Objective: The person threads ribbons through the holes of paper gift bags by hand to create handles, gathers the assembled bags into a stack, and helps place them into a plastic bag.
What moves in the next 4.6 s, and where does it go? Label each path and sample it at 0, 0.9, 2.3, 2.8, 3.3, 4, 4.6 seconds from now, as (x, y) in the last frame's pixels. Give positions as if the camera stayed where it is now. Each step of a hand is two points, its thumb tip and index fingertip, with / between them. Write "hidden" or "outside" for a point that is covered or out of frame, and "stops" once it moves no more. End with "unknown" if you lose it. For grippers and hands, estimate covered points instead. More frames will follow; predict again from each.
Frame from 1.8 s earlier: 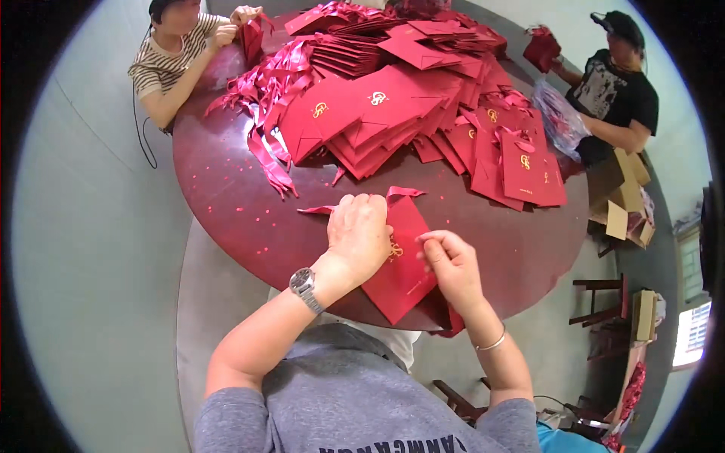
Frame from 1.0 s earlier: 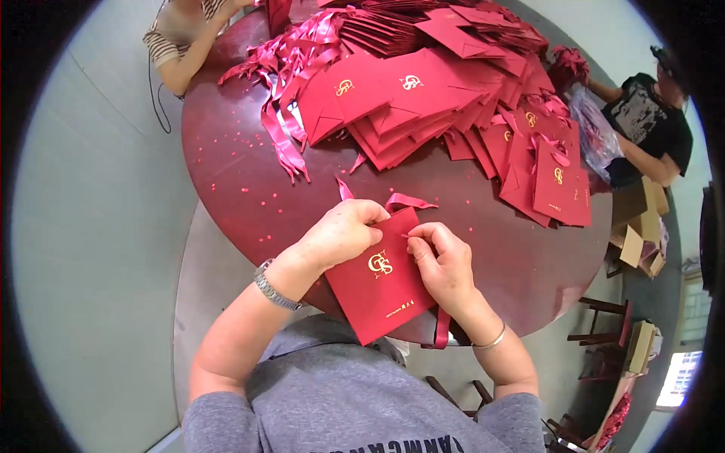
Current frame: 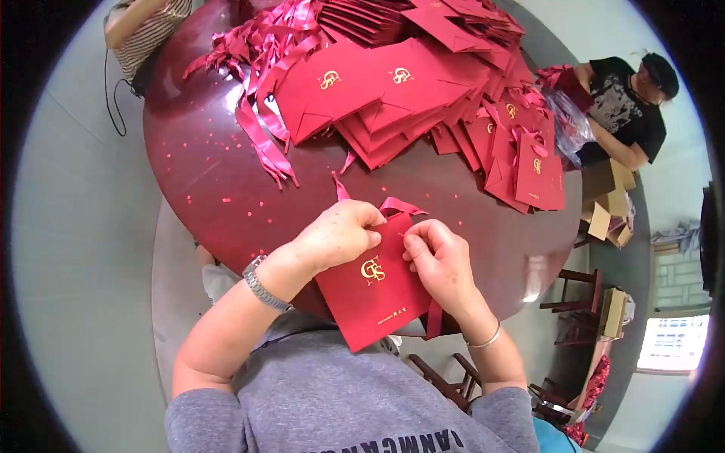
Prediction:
red paper gift bag with gold logo: (373, 281) (373, 276) (374, 272) (372, 272) (377, 273) (382, 269) (378, 260)
pink satin ribbon: (434, 317) (429, 316) (427, 312) (424, 313) (419, 313) (421, 315) (410, 279)
left hand: (378, 238)/(380, 227) (370, 237)/(374, 231) (375, 234)/(371, 225) (374, 231)/(375, 221) (374, 228)/(375, 218) (382, 222)/(388, 220) (347, 203)/(348, 203)
right hand: (407, 236)/(409, 239) (401, 236)/(405, 234) (392, 229)/(397, 227) (386, 233)/(396, 231) (388, 224)/(397, 223) (396, 226)/(399, 227) (415, 233)/(411, 232)

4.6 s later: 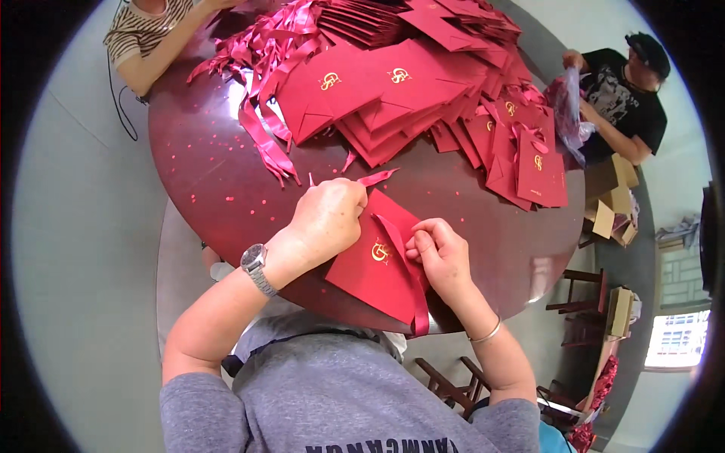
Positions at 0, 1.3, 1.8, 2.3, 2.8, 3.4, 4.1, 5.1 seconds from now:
red paper gift bag with gold logo: (379, 258) (389, 263) (389, 269) (393, 271) (393, 271) (394, 264) (390, 267) (385, 265)
pink satin ribbon: (412, 277) (395, 244) (406, 235) (402, 243) (411, 271) (415, 248) (414, 243) (417, 237)
left hand: (348, 203)/(350, 203) (341, 263)/(332, 244) (348, 249)/(342, 233) (398, 248)/(399, 232) (369, 252)/(368, 234) (354, 246)/(351, 229) (343, 257)/(345, 247) (344, 256)/(350, 250)
right hand: (417, 231)/(412, 231) (359, 330)/(347, 320) (424, 232)/(411, 226) (414, 250)/(405, 242) (406, 252)/(403, 243) (370, 289)/(372, 281) (373, 281)/(375, 273) (366, 270)/(370, 261)

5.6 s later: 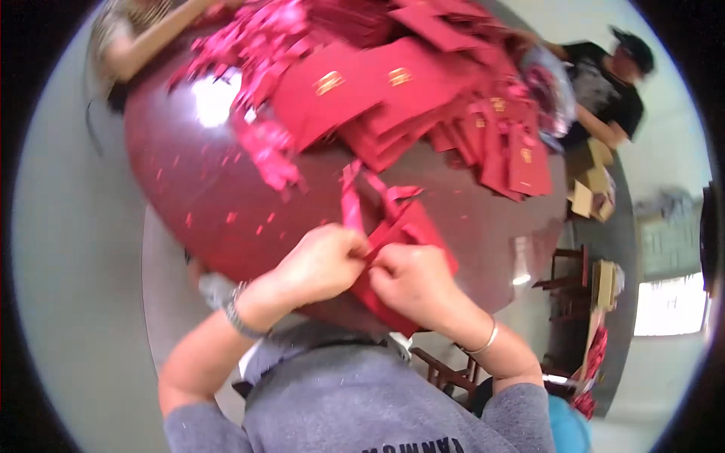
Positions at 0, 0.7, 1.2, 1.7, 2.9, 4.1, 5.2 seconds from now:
red paper gift bag with gold logo: (406, 263) (411, 258) (399, 249) (405, 247) (390, 243) hidden (398, 256)
pink satin ribbon: (415, 236) (401, 225) (393, 220) (408, 221) (362, 233) stops
left hand: (358, 263)/(363, 254) (353, 261)/(355, 250) (347, 251)/(359, 245) (343, 251)/(354, 252) (277, 182)/(290, 157) (322, 167)/(317, 164) (302, 267)/(301, 234)
right hand: (376, 269)/(380, 266) (369, 269)/(371, 260) (363, 258)/(372, 249) (363, 267)/(370, 254) (411, 281)/(412, 262) unknown

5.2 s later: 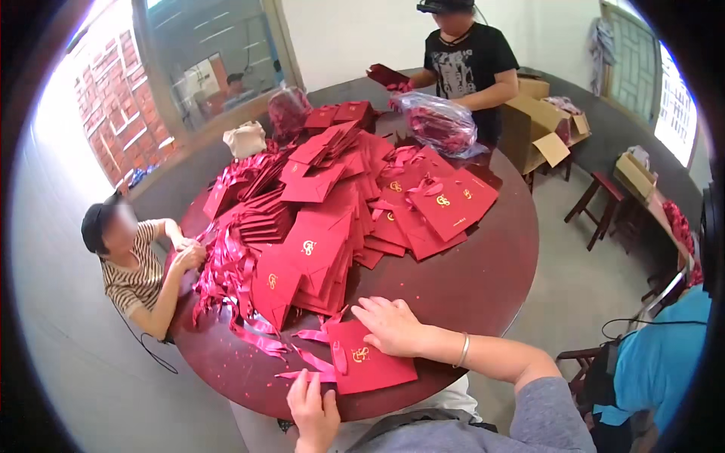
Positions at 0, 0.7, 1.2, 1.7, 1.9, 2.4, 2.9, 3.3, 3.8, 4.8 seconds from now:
red paper gift bag with gold logo: (372, 354) (443, 216) (445, 206) (461, 204) (454, 213) (481, 186) (409, 271) (431, 284) (430, 291) (416, 286)
pink satin ribbon: (339, 357) (433, 186) (437, 182) (447, 176) (452, 174) (464, 167) (391, 252) hidden hidden hidden
stack of red gift bags with ribbon handles: (427, 228) (427, 228) (427, 228) (414, 248) (424, 249) (416, 270) (407, 274) (429, 265) (429, 272) (414, 271)
left hand: (325, 391)/(311, 372) (321, 396)/(307, 381) (341, 363)/(332, 344) (397, 246)/(379, 239) (400, 253)/(389, 244) (396, 280)/(385, 264) (398, 277)/(385, 262) (416, 286)/(388, 256) (424, 298)/(388, 265) (395, 283)/(381, 266)
right hand: (362, 342)/(353, 309) (461, 201)/(457, 195) (446, 212)/(463, 189) (442, 220)/(448, 202) (468, 207)/(476, 203) (499, 199)/(497, 190) (435, 285)/(461, 245) (452, 281)/(457, 225) (445, 301)/(436, 272) (441, 296)/(446, 245)

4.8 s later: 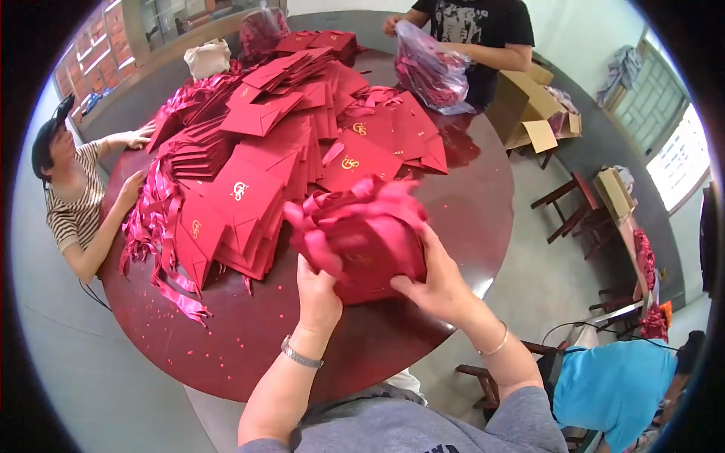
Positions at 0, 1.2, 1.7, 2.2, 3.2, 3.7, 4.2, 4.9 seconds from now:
red paper gift bag with gold logo: (365, 263) (340, 288) (351, 287) (373, 285) (347, 243) (345, 250) (349, 254) (352, 253)
stack of red gift bags with ribbon handles: (365, 249) (364, 271) (372, 274) (384, 273) (345, 239) (344, 248) (344, 252) (342, 262)
left hand: (339, 256)/(327, 230) (313, 252)/(353, 240) (314, 254)/(359, 238) (334, 255)/(360, 235) (316, 228)/(310, 224) (318, 243)/(307, 224) (312, 248)/(303, 226) (303, 277)/(264, 249)
right hand: (392, 282)/(410, 220) (395, 295)/(385, 242) (392, 296)/(396, 231) (395, 290)/(416, 216) (441, 267)/(453, 246) (441, 272)/(453, 250) (437, 276)/(449, 253) (433, 293)/(445, 265)

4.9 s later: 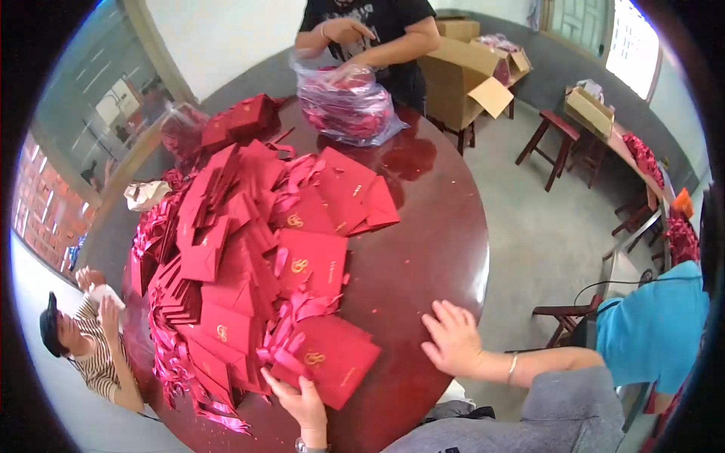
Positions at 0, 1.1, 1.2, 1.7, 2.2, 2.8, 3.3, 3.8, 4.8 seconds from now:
red paper gift bag with gold logo: (324, 360) (339, 349) stops
left hand: (303, 376)/(263, 365) (222, 379)/(225, 362) (217, 371)/(224, 354) (234, 338)/(248, 328) (251, 395)/(249, 398) (358, 286)/(333, 256) (437, 255)/(413, 234) (445, 250)/(420, 238) (464, 261)/(440, 236)
right hand: (424, 345)/(426, 315) (416, 376)/(402, 339) (416, 376)/(402, 339) (428, 377)/(412, 343) (505, 309)/(496, 295) (501, 299)/(491, 294) (502, 278)/(497, 278) (528, 264)/(518, 266) (493, 225)/(486, 229)

